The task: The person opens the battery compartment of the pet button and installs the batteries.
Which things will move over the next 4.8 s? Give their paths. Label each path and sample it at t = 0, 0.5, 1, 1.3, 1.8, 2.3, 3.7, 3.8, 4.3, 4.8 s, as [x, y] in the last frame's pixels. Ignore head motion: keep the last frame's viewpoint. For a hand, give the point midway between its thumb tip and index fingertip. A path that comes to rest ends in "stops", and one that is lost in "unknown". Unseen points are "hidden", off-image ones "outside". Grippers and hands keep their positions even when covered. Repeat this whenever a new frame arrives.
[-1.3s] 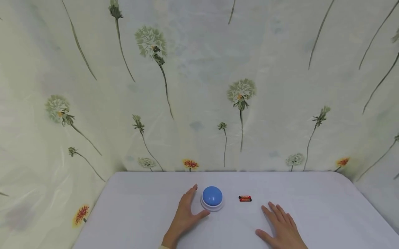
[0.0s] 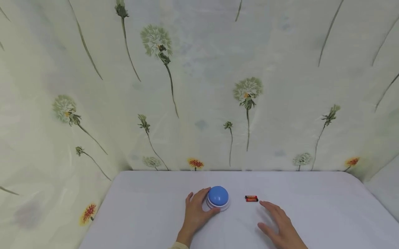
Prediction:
right hand: [264, 209] [247, 210] [235, 204] [231, 202] [231, 199] [227, 196] [229, 196] [229, 196] [230, 195] [233, 193]

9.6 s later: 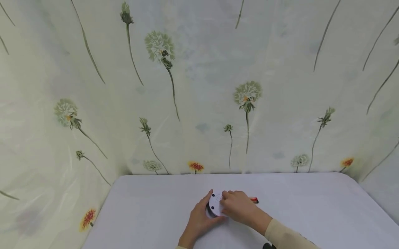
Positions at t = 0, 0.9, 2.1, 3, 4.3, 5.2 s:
white battery cover: [220, 208] [219, 208] [219, 209] [220, 209] [243, 230] [241, 246]
right hand: [230, 204] [230, 206] [229, 208] [230, 210] [254, 232] outside

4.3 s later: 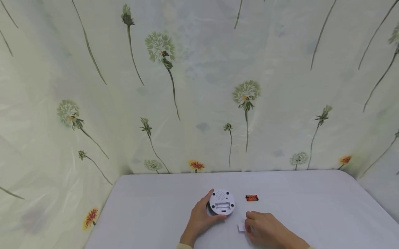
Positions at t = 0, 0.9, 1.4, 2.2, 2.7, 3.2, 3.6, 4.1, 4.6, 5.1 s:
white battery cover: [244, 227] [241, 242] stops
right hand: [254, 229] [249, 247] [252, 215] [259, 201] [259, 197] [260, 198] [260, 199] [260, 200] [264, 198] [262, 195]

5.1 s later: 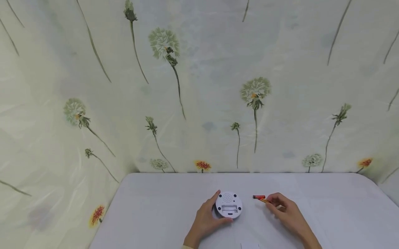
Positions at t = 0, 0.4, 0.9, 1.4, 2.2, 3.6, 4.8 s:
red and black battery: [264, 201] [257, 201] [248, 204] [244, 206] [240, 207] [232, 207] [229, 207]
right hand: [271, 198] [264, 198] [257, 201] [252, 204] [248, 204] [241, 204] [240, 205]

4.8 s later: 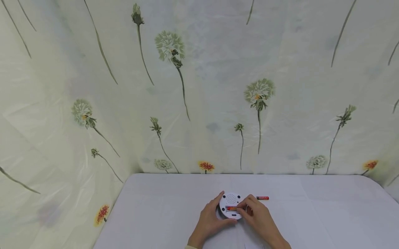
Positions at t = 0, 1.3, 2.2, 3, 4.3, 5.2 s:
red and black battery: [262, 198] [262, 198] [262, 197] [262, 197] [260, 200] [247, 200]
right hand: [244, 206] [243, 207] [268, 193] [267, 196] [263, 198] [251, 198]

